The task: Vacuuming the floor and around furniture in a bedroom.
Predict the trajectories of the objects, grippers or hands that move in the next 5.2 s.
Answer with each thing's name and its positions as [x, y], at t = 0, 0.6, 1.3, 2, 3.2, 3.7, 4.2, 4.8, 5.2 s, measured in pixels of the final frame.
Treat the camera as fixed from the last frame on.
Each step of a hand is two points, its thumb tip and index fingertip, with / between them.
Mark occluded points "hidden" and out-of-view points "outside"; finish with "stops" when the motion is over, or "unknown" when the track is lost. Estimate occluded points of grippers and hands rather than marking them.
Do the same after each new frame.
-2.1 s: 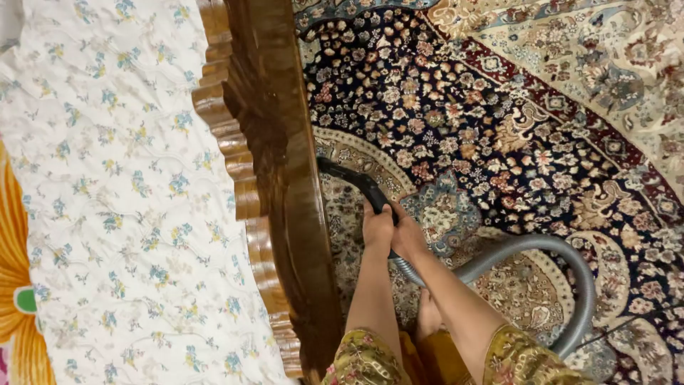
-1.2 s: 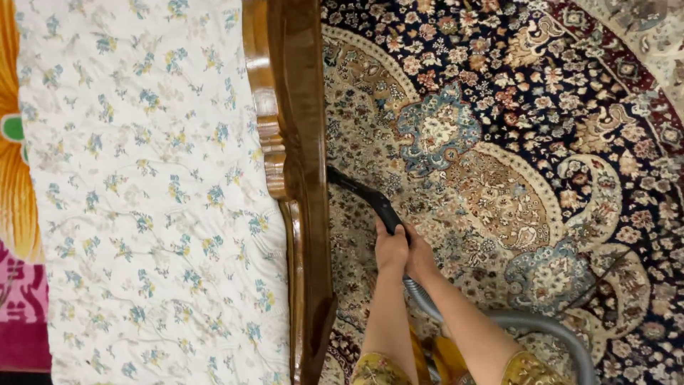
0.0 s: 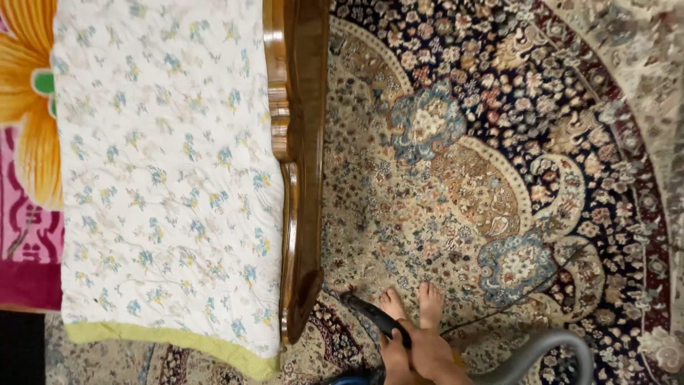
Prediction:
black vacuum handle with grey hose: [378, 318] [521, 157] outside outside outside outside outside outside outside
left hand: [395, 332]/[380, 334] [542, 165]/[525, 181] outside outside outside outside outside outside outside
right hand: [405, 336]/[400, 322] [588, 230]/[596, 182] outside outside outside outside outside outside outside

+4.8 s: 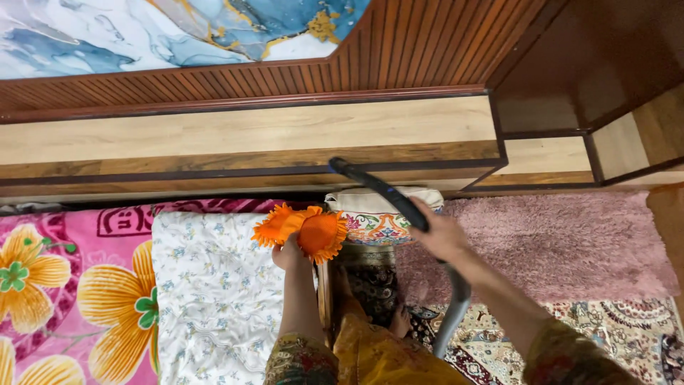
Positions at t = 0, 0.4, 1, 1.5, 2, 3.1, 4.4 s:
black vacuum handle with grey hose: [390, 195] [481, 163] [394, 155] [346, 150] [350, 138] [465, 169] [517, 164]
orange microfiber duster: [301, 230] [299, 226] [362, 209] [365, 203] [376, 201] stops
left hand: [295, 231]/[285, 233] [291, 227]/[286, 229] [356, 210]/[351, 210] [341, 203]/[342, 202] [297, 177]/[309, 177] [357, 171]/[365, 174] [384, 155]/[391, 163]
right hand: [408, 230]/[412, 196] [477, 201]/[504, 178] [400, 199]/[418, 168] [357, 191]/[373, 162] [348, 175]/[366, 155] [468, 206]/[487, 182] [506, 197]/[532, 182]

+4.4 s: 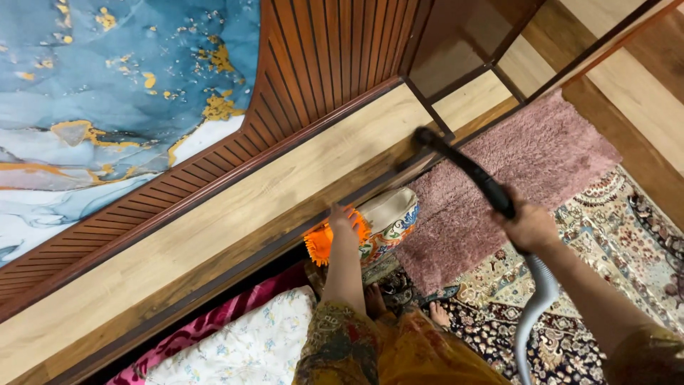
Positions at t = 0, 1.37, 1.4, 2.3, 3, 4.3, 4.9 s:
black vacuum handle with grey hose: [479, 176] outside outside outside outside outside outside
left hand: [332, 204]/[341, 206] [459, 229]/[462, 234] [469, 231]/[472, 237] outside outside outside outside
right hand: [486, 215]/[499, 188] outside outside outside outside outside outside

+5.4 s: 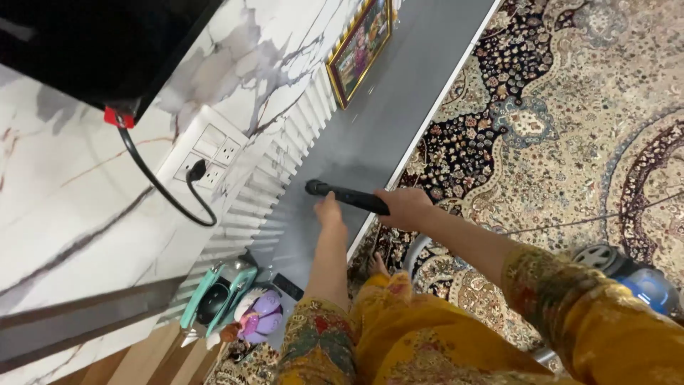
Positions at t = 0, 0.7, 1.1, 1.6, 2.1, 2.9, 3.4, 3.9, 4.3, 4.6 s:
black vacuum handle with grey hose: [353, 198] [378, 162] [445, 67] [468, 96] [471, 32] outside outside outside outside outside
left hand: [332, 195]/[328, 201] [336, 156]/[340, 164] [355, 147]/[355, 155] [396, 116]/[399, 120] [413, 71]/[415, 78] [444, 0]/[446, 5] outside outside outside outside
right hand: [384, 218]/[383, 198] [409, 174]/[401, 159] [463, 91]/[467, 79] [498, 114]/[495, 104] [493, 52]/[497, 46] outside outside outside outside outside

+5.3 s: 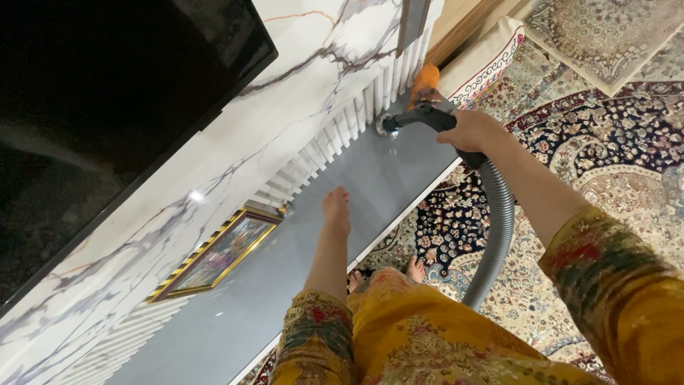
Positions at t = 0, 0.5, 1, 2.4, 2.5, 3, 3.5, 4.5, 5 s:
black vacuum handle with grey hose: [427, 114] [432, 114] [428, 118] [438, 132] [446, 151] [437, 137] [427, 132] [454, 156] [488, 182]
small round silver ashtray: [387, 126] [387, 126] [387, 126] [387, 126] [387, 126] [387, 126] [373, 141] [367, 145] [367, 145]
left hand: [341, 189]/[344, 193] [345, 189]/[349, 193] [344, 191]/[346, 196] [348, 191]/[352, 195] [352, 190]/[356, 195] [348, 193]/[352, 198] [343, 198]/[346, 201] [368, 199]/[372, 204] [365, 206]/[368, 210]
right hand: [439, 143]/[454, 127] [443, 144]/[461, 129] [438, 145]/[453, 129] [453, 162]/[470, 147] [460, 178]/[477, 161] [447, 167]/[464, 150] [437, 161]/[453, 143] [465, 187]/[480, 174] [498, 217]/[515, 200]

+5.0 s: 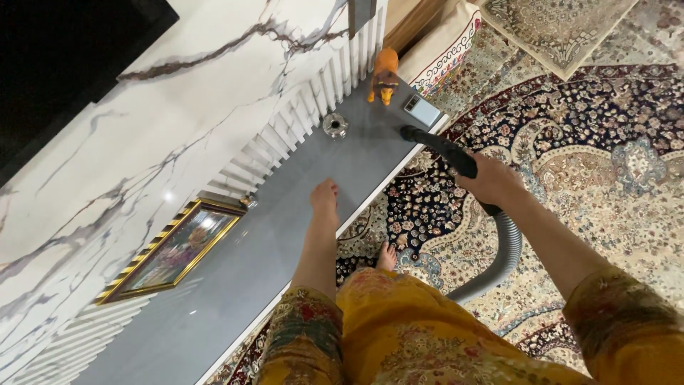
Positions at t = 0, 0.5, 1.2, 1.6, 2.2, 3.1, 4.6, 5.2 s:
black vacuum handle with grey hose: [446, 149] [339, 176] [340, 207] [373, 219] [336, 210] [309, 245] [274, 252] [241, 295]
left hand: [331, 182]/[334, 186] [292, 196]/[296, 198] [307, 205]/[315, 212] [365, 209]/[353, 194] [354, 215]/[348, 214] [326, 269]/[320, 246] [281, 289]/[283, 266] [253, 321]/[249, 297]
right hand: [455, 181]/[472, 166] [356, 203]/[367, 186] [360, 236]/[370, 216] [384, 259]/[398, 241] [323, 266]/[352, 237] [284, 294]/[318, 273] [246, 309]/[278, 291] [233, 352]/[262, 322]

